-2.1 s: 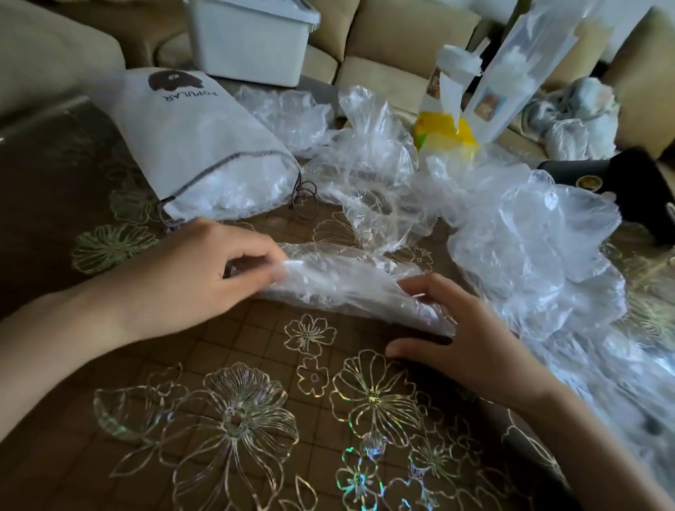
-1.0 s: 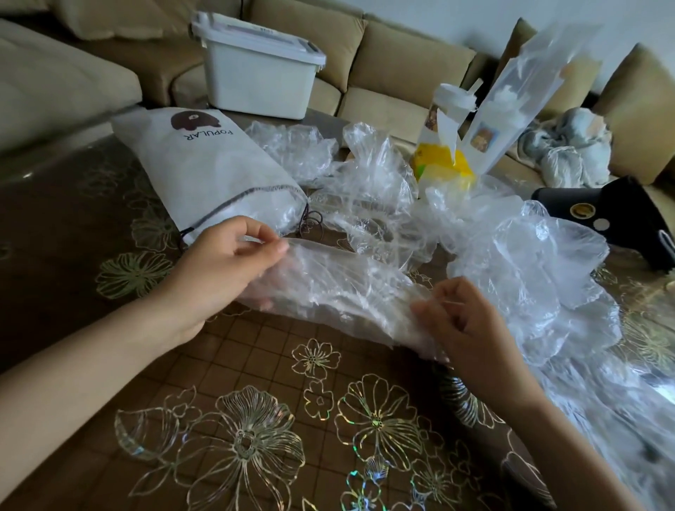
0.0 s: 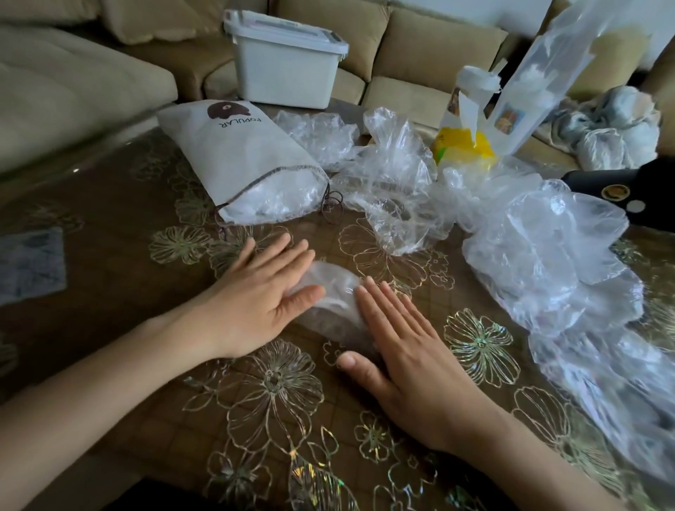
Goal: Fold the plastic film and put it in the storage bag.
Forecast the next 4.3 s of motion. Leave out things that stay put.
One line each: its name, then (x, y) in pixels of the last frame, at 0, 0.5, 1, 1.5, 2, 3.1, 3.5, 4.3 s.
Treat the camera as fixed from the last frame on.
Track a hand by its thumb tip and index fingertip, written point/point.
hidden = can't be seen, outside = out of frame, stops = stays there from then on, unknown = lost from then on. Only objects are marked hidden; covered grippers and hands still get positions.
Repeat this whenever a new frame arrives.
clear plastic film cover: (335, 300) (349, 316) (404, 280) (421, 269) (406, 270) (394, 260) (397, 257) (383, 287)
left hand: (317, 293)/(319, 238) (286, 265)/(283, 265) (395, 186)/(417, 158) (383, 251)/(421, 236) (381, 306)/(389, 295) (377, 283)/(349, 304) (404, 318)/(394, 268) (367, 285)/(352, 309)
right hand: (346, 361)/(361, 275) (395, 301)/(386, 275) (405, 323)/(387, 283) (419, 306)/(400, 298) (444, 292)/(447, 261) (408, 324)/(380, 292) (401, 294)/(397, 286) (414, 294)/(421, 277)

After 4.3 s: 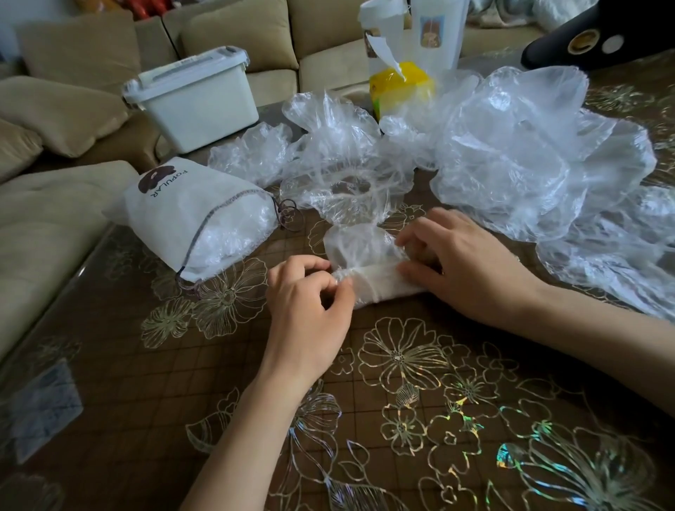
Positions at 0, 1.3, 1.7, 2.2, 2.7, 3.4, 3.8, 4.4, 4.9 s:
clear plastic film cover: (367, 269) (377, 268) (380, 267) (351, 272) (262, 247) hidden hidden hidden hidden
clear plastic film cover: (348, 188) (348, 188) (348, 188) (348, 188) (348, 188) (348, 188) (348, 188) (348, 188) (216, 246)
white drawstring storage bag with bear print: (195, 218) (195, 218) (195, 218) (195, 218) (156, 224) (136, 283) (127, 280) (145, 243) (145, 243)
left hand: (348, 275)/(345, 304) (358, 262)/(336, 266) (352, 256)/(355, 276) (299, 269)/(309, 272) (165, 246)/(171, 208) (88, 373)/(119, 286) (189, 403)/(192, 329) (164, 307)/(174, 301) (152, 329)/(148, 305)
right hand: (397, 261)/(397, 241) (393, 254)/(386, 242) (393, 243)/(386, 237) (361, 281)/(352, 275) (257, 265)/(268, 259) (125, 337)/(125, 342) (140, 350)/(140, 347) (303, 242)/(329, 212) (237, 207)/(226, 199)

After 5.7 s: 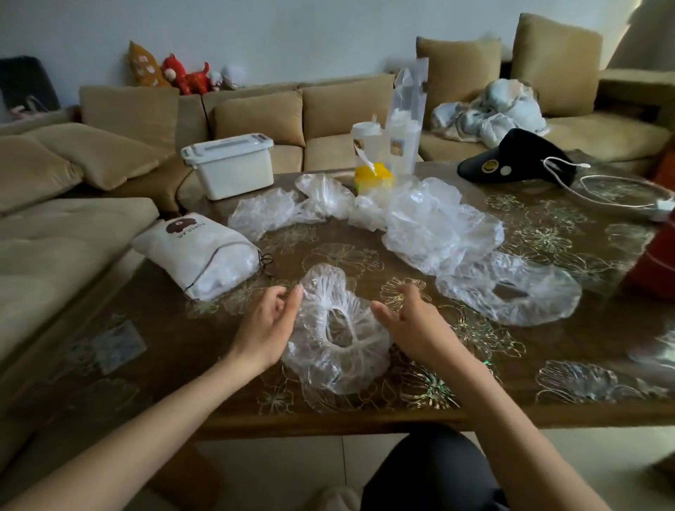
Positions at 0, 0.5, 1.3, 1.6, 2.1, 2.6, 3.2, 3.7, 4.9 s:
clear plastic film cover: (335, 332) (339, 324) (336, 314) (339, 327) (336, 339) (333, 337) (324, 325) (320, 314) (328, 308)
left hand: (300, 285)/(294, 306) (278, 310)/(280, 310) (280, 283)/(293, 283) (292, 283)/(281, 255) (320, 342)/(313, 301) (293, 326)/(285, 288) (310, 374)/(318, 325) (274, 325)/(296, 326) (299, 291)/(303, 296)
right hand: (370, 300)/(393, 286) (384, 289)/(402, 271) (383, 279)/(394, 277) (399, 288)/(398, 270) (357, 336)/(369, 299) (383, 344)/(387, 300) (369, 333)/(366, 339) (368, 316)/(374, 328) (331, 283)/(325, 267)

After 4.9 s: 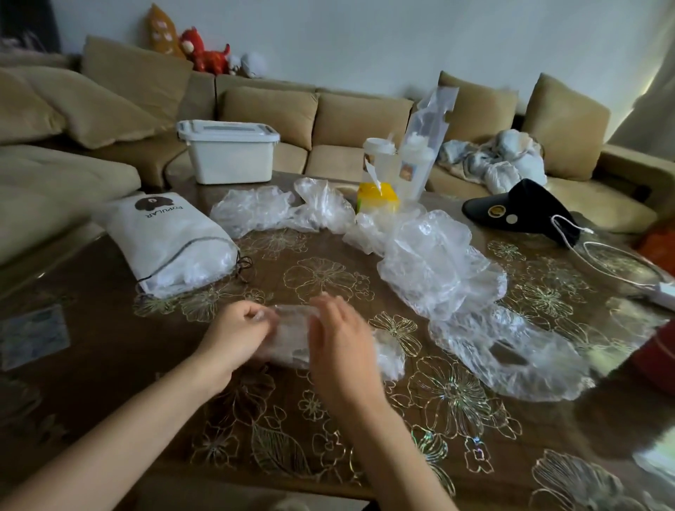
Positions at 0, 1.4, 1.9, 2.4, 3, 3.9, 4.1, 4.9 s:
clear plastic film cover: (306, 337) (313, 328) (330, 260) (316, 350) (315, 344) (308, 343) (314, 347) (320, 352)
left hand: (276, 308)/(280, 315) (305, 221)/(300, 215) (326, 251)/(327, 242) (320, 411)/(326, 381) (301, 360)/(302, 367) (312, 375)/(300, 329) (295, 393)/(306, 365) (296, 338)/(287, 348)
right hand: (317, 309)/(313, 288) (301, 308)/(305, 308) (351, 274)/(352, 273) (343, 413)/(326, 370) (327, 369)/(340, 393) (320, 395)/(316, 395) (322, 371)/(317, 376) (359, 341)/(353, 331)

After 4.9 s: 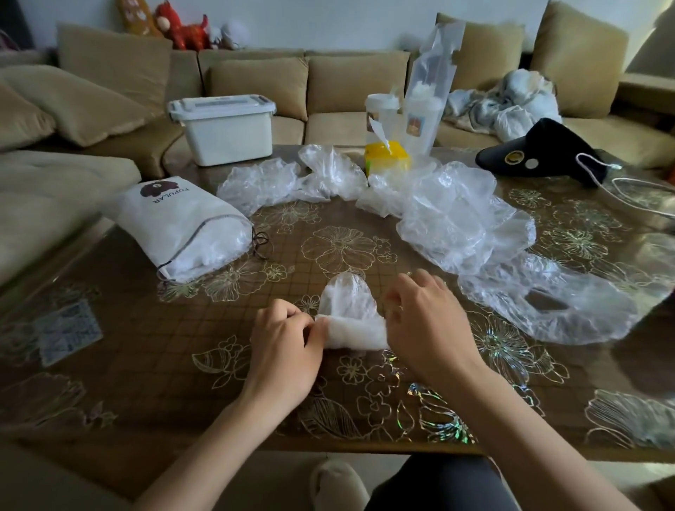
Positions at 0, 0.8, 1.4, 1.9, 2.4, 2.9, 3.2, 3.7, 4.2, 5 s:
clear plastic film cover: (351, 318) (324, 307) (290, 314) (261, 315) (226, 279) (205, 265) hidden hidden hidden hidden
clear plastic film cover: (548, 298) (548, 298) (548, 298) (548, 298) (548, 298) (548, 298) (548, 298) (548, 298) (548, 298) (392, 331)
white drawstring storage bag with bear print: (182, 227) (182, 227) (182, 227) (182, 227) (176, 219) (173, 222) (177, 241) (176, 242) (190, 237) (190, 237)
left hand: (325, 307)/(316, 319) (326, 306)/(345, 302) (274, 284)/(288, 274) (255, 280)/(271, 273) (186, 257)/(186, 221) (176, 269)/(191, 230) (202, 298)/(213, 247) (221, 324)/(227, 300) (277, 275)/(282, 258) (345, 281)/(333, 256)
right hand: (390, 303)/(383, 294) (332, 315)/(327, 312) (309, 330)/(322, 323) (252, 298)/(256, 297) (225, 262)/(232, 266) (218, 250)/(221, 255) (233, 266)/(229, 262) (258, 231)/(216, 248) (411, 254)/(415, 243) (366, 267)/(356, 259)

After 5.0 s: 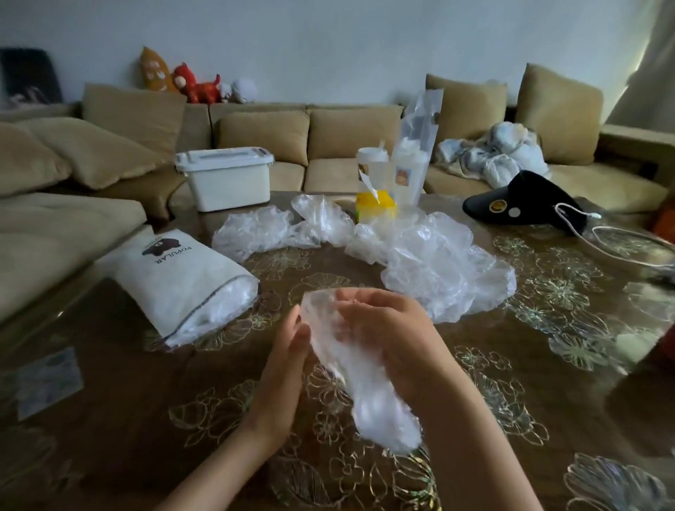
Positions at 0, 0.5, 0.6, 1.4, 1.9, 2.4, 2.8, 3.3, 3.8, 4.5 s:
clear plastic film cover: (361, 374) (320, 341) (319, 333) (313, 364) (312, 345) (306, 339) (314, 335) (309, 339) (303, 360) (293, 344)
left hand: (315, 323)/(311, 295) (272, 301)/(285, 308) (259, 306)/(264, 321) (317, 353)/(320, 314) (310, 440)/(325, 377) (285, 391)/(299, 369) (271, 361)/(280, 358) (267, 319)/(254, 351) (251, 334)/(238, 375) (259, 301)/(254, 337)
right hand: (336, 309)/(327, 301) (355, 311)/(357, 314) (369, 307)/(366, 310) (322, 396)/(343, 333) (324, 378)/(305, 344) (302, 422)/(295, 360) (345, 339)/(353, 359) (345, 313)/(357, 336) (336, 346)/(348, 349) (310, 307)/(335, 299)

